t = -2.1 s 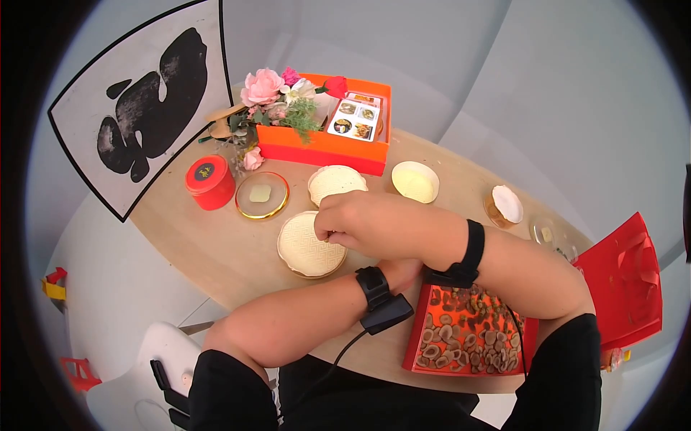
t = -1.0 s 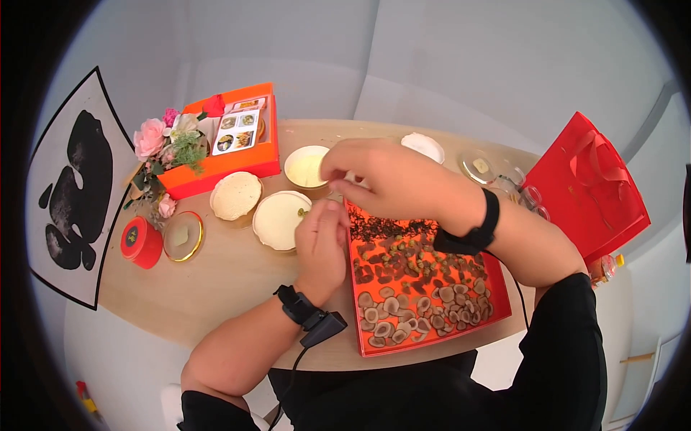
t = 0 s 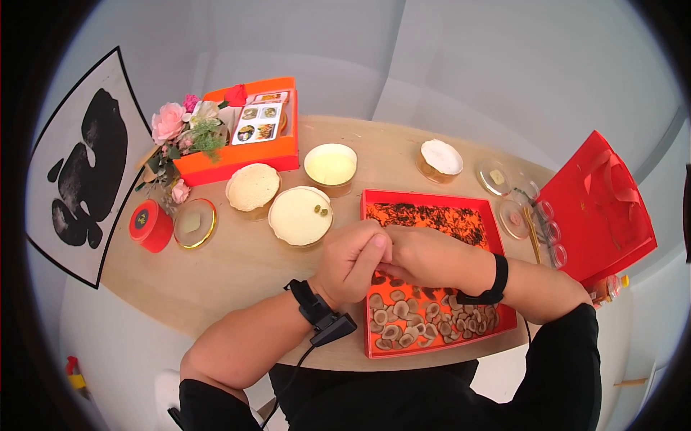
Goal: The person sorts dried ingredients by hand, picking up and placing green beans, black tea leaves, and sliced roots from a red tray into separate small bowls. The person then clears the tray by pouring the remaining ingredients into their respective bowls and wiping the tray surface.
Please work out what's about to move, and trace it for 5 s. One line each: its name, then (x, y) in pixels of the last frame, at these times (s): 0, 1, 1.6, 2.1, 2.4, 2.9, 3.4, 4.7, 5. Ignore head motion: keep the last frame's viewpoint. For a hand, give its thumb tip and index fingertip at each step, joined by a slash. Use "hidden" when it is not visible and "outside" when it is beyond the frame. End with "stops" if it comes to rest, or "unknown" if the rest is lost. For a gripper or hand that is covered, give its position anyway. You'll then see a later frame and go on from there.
left hand: (378, 236)/(383, 255) (358, 210)/(370, 241) (355, 207)/(366, 237) (367, 218)/(373, 244) (400, 265)/(391, 275) (398, 260)/(386, 270) (353, 208)/(366, 239) (370, 218)/(375, 245) (372, 220)/(379, 247)
right hand: (383, 271)/(383, 262) (398, 233)/(388, 220) (410, 271)/(405, 262) (409, 240)/(401, 234) (351, 206)/(342, 199) (326, 213)/(314, 211) (409, 267)/(402, 258) (419, 252)/(414, 246) (417, 249)/(413, 243)

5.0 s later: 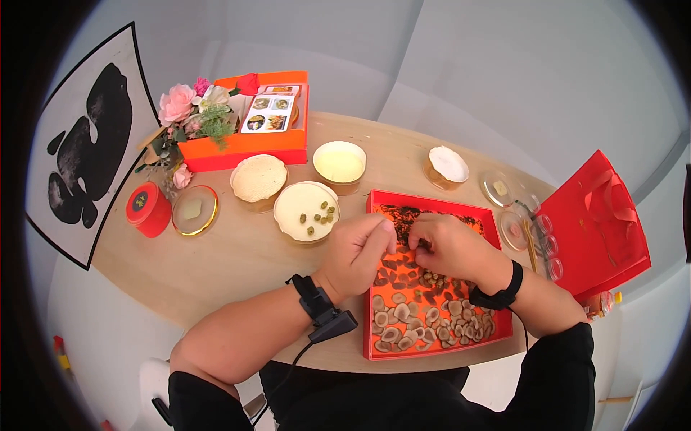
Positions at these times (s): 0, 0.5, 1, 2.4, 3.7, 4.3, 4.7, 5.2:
left hand: (384, 220)/(387, 248) (408, 260)/(398, 271) (410, 277)/(400, 282) (373, 210)/(379, 244) (383, 217)/(387, 249) (383, 217)/(387, 249) (383, 217)/(387, 249) (387, 221)/(390, 249)
right hand: (421, 253)/(418, 246) (408, 223)/(408, 216) (328, 234)/(315, 229) (447, 261)/(439, 258) (445, 271)/(440, 266) (455, 265)/(450, 261) (448, 271)/(444, 267) (448, 262)/(441, 257)

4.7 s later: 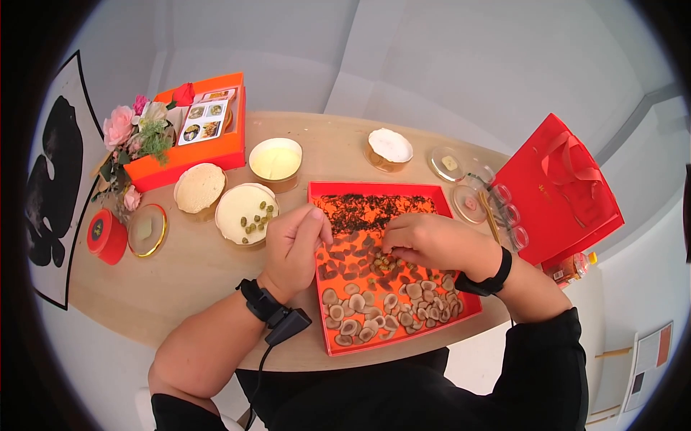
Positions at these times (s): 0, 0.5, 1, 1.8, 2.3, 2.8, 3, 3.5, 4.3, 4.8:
left hand: (316, 208)/(326, 241) (319, 212)/(329, 241) (349, 263)/(334, 273) (330, 232)/(329, 251) (320, 218)/(325, 246) (319, 219)/(325, 247) (321, 220)/(326, 246) (324, 220)/(330, 246) (351, 255)/(336, 265) (351, 252)/(336, 264)
right hand: (398, 255)/(393, 251) (397, 246)/(389, 241) (271, 222)/(260, 215) (377, 253)/(362, 245) (388, 275)/(379, 261) (391, 271)/(386, 261) (390, 273)/(388, 261) (384, 232)/(382, 218) (273, 223)/(265, 217) (269, 223)/(261, 220)

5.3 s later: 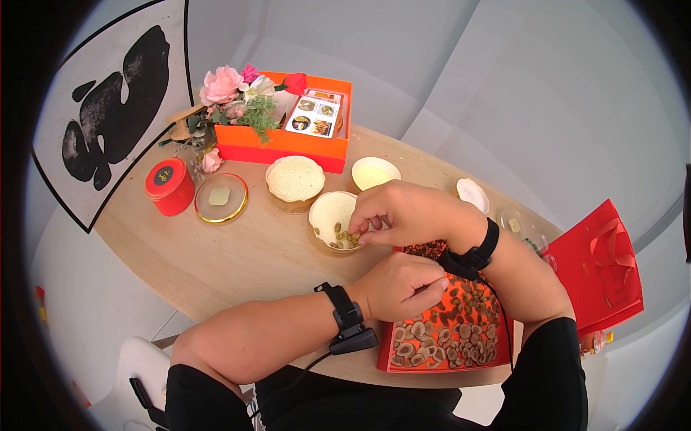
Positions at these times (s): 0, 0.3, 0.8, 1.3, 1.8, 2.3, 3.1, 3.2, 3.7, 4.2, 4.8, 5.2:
left hand: (443, 284)/(426, 290) (443, 282)/(424, 290) (413, 224)/(413, 257) (411, 225)/(410, 257) (414, 229)/(412, 260) (416, 231)/(414, 262) (436, 281)/(427, 290) (436, 279)/(426, 287) (438, 276)/(423, 285) (438, 275)/(421, 283) (428, 262)/(417, 281) (425, 256)/(416, 279)
right hand: (366, 241)/(356, 232) (370, 234)/(362, 224) (455, 291)/(446, 275) (451, 314)/(449, 305) (471, 310)/(467, 303) (466, 311)/(461, 304) (345, 230)/(339, 224) (341, 234)/(332, 226) (335, 234)/(327, 227) (326, 225)/(319, 219) (443, 232)/(432, 223) (487, 288)/(480, 275)

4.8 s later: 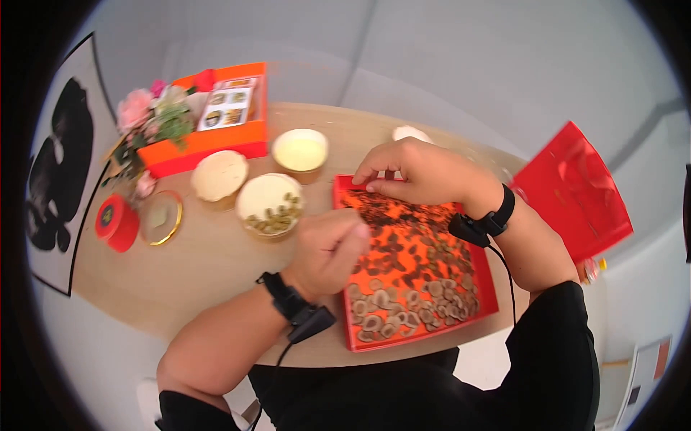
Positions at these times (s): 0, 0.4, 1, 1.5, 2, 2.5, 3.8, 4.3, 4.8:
right hand: (375, 189)/(361, 183) (447, 237)/(437, 225) (435, 234)/(432, 229) (451, 242)/(450, 237) (445, 254)/(439, 248) (447, 255)/(439, 251) (293, 206)/(282, 203) (279, 205)/(270, 200) (363, 190)/(347, 183)

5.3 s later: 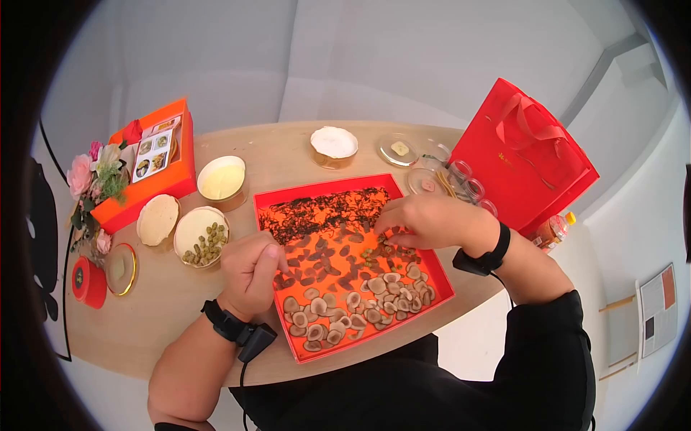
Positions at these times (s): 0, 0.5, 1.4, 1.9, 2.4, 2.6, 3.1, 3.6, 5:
pinch of dried green beans: (391, 247) (386, 244) (384, 244) (388, 243) (391, 240) (388, 232) (245, 197) (179, 244) (191, 250)
left hand: (271, 246)/(279, 267) (269, 242)/(276, 266) (270, 241)/(277, 265) (272, 242)/(277, 266) (273, 242)/(280, 264) (278, 245)/(278, 263) (282, 251)/(278, 267) (287, 258)/(281, 268) (287, 252)/(278, 267)
right hand: (393, 242)/(379, 232) (395, 254)/(383, 242) (394, 255)/(384, 245) (397, 252)/(389, 246) (395, 252)/(389, 242) (395, 245)/(387, 237) (254, 211)/(241, 205) (187, 242)/(180, 244) (182, 245)/(171, 241)

